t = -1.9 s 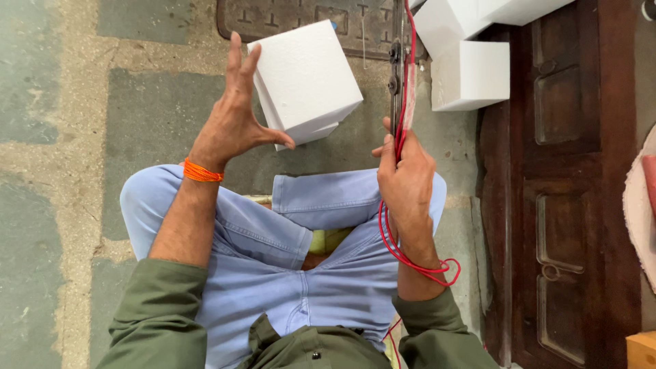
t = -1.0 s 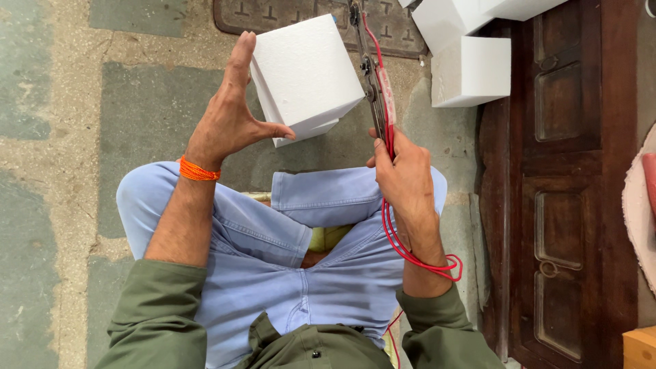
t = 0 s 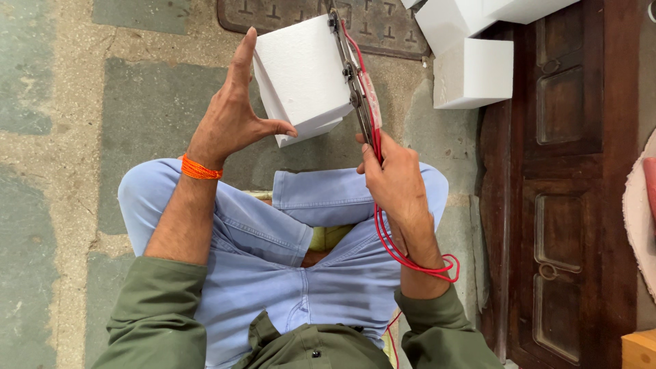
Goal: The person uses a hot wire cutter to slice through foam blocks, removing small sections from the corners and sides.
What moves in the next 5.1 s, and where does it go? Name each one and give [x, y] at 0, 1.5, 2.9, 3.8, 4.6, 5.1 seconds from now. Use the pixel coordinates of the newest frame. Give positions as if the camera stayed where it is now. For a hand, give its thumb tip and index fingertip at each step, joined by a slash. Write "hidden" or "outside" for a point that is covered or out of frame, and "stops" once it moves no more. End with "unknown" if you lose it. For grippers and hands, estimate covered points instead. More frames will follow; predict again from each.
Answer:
hot wire cutter with red cable: [356, 92] [322, 102] [300, 110] [293, 114] [348, 71] [368, 48]
white foam offcut: hidden hidden hidden hidden [301, 68] [282, 72]
left hand: [296, 141]/[250, 36] [297, 141]/[250, 37] [297, 139]/[247, 34] [296, 139]/[241, 30] [237, 65]/[195, 22] [246, 89]/[213, 29]
right hand: [366, 145]/[360, 136] [340, 159]/[335, 146] [320, 169]/[316, 155] [316, 171]/[311, 159] [344, 132]/[337, 115] [347, 110]/[343, 90]

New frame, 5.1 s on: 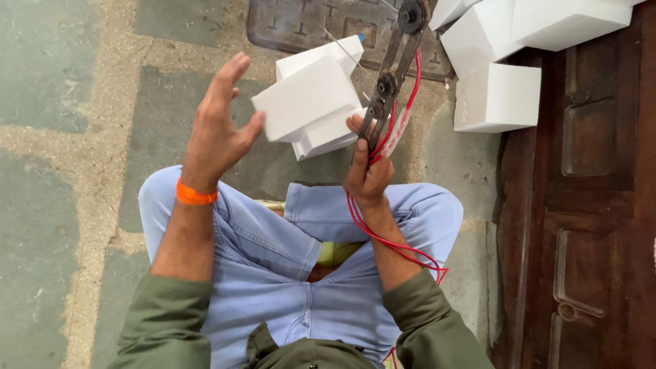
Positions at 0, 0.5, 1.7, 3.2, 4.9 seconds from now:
hot wire cutter with red cable: [388, 80] [389, 82] [399, 72] [464, 76] [505, 98]
white foam offcut: [301, 99] [295, 101] outside stops
left hand: [266, 112]/[239, 56] [282, 140]/[264, 79] outside [274, 111]/[251, 88] outside
right hand: [363, 139]/[360, 119] [363, 140]/[359, 120] [365, 141]/[364, 120] [415, 142]/[414, 119] [448, 127]/[450, 116]

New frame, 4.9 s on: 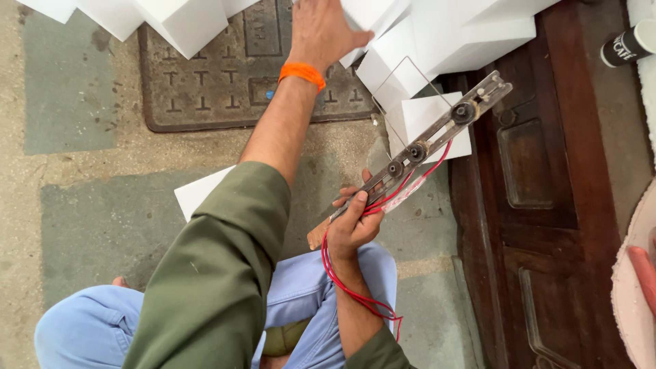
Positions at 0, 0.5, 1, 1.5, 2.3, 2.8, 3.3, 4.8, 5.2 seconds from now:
hot wire cutter with red cable: [418, 152] [411, 152] [382, 163] [379, 173] [377, 172] [376, 172] [374, 170] [290, 235] [285, 232]
white foam block: [364, 14] [247, 74] [185, 203] [216, 226] [210, 248] [214, 247] [214, 229] [215, 222] [216, 223]
left hand: [368, 34]/outside [251, 149]/[183, 83] [197, 267]/[116, 220] [207, 271]/[157, 217] [195, 290]/[144, 214] [197, 318]/[176, 224] [219, 291]/[168, 221] [219, 284]/[151, 212] [220, 285]/[150, 213]
right hand: [363, 193]/[367, 176] [358, 195]/[364, 175] [337, 217]/[344, 195] [332, 226]/[337, 204] [330, 226]/[337, 203] [330, 226]/[337, 203] [328, 226]/[334, 203] [306, 290]/[307, 270] [302, 286]/[304, 266]

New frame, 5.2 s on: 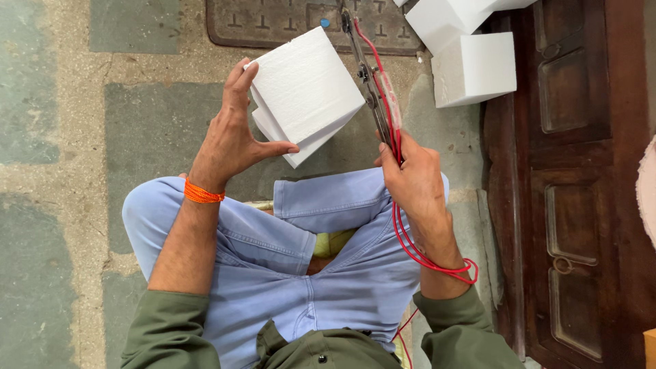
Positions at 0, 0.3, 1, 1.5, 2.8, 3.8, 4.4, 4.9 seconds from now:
hot wire cutter with red cable: [370, 94] [364, 98] [352, 104] [338, 109] [313, 122] [297, 133] [294, 134] [353, 82]
left hand: [297, 156]/[253, 65] [298, 156]/[254, 64] [298, 156]/[255, 64] [296, 155]/[253, 62] [297, 154]/[252, 60] [297, 154]/[245, 58] [281, 153]/[206, 56] [265, 104]/[214, 53]
right hand: [382, 145]/[381, 131] [377, 147]/[375, 135] [368, 156]/[364, 144] [356, 161]/[353, 148] [334, 177]/[332, 163] [322, 187]/[318, 170] [323, 189]/[316, 171] [346, 147]/[342, 128]

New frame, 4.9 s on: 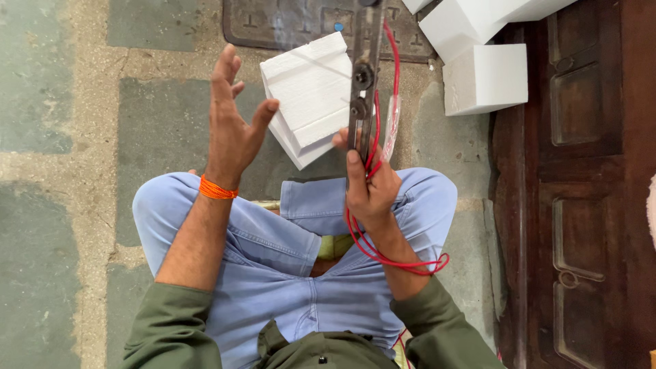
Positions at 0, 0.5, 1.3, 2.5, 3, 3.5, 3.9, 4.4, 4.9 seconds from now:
hot wire cutter with red cable: [362, 87] [381, 82] stops
left hand: [274, 105]/[225, 52] [265, 110]/[260, 67] [306, 167]/[265, 66] [283, 143]/[250, 69] [281, 147]/[269, 120] [285, 146]/[264, 102] stops
right hand: [352, 151]/[349, 132] [356, 138]/[355, 119] stops

